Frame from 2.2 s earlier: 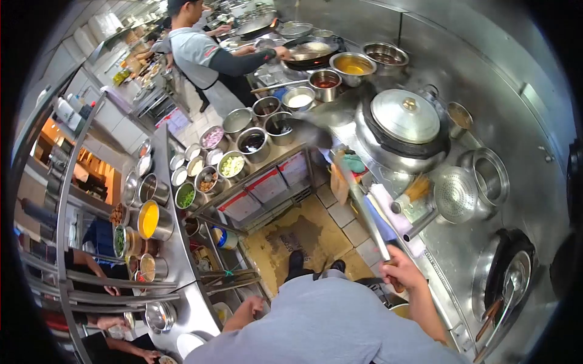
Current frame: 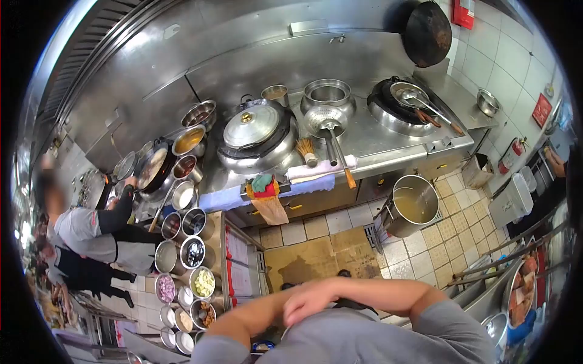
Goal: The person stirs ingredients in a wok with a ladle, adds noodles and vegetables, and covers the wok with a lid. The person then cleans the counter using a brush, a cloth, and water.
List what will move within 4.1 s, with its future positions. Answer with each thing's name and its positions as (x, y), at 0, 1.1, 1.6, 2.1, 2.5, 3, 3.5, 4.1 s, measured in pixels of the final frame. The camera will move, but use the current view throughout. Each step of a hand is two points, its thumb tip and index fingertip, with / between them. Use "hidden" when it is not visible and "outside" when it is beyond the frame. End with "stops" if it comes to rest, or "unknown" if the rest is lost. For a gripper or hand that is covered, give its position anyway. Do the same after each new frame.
left hand: (335, 287)/(326, 289) (358, 310)/(362, 300) (284, 340)/(282, 337) (293, 287)/(295, 285) (289, 324)/(290, 323) (289, 307)/(290, 310) (290, 317)/(289, 316) (293, 315)/(292, 313)
right hand: (292, 322)/(291, 324) (319, 219)/(314, 216) (373, 317)/(375, 318) (356, 261)/(354, 262) (358, 301)/(358, 302) (357, 281)/(356, 283) (357, 293)/(356, 296) (354, 288)/(353, 290)

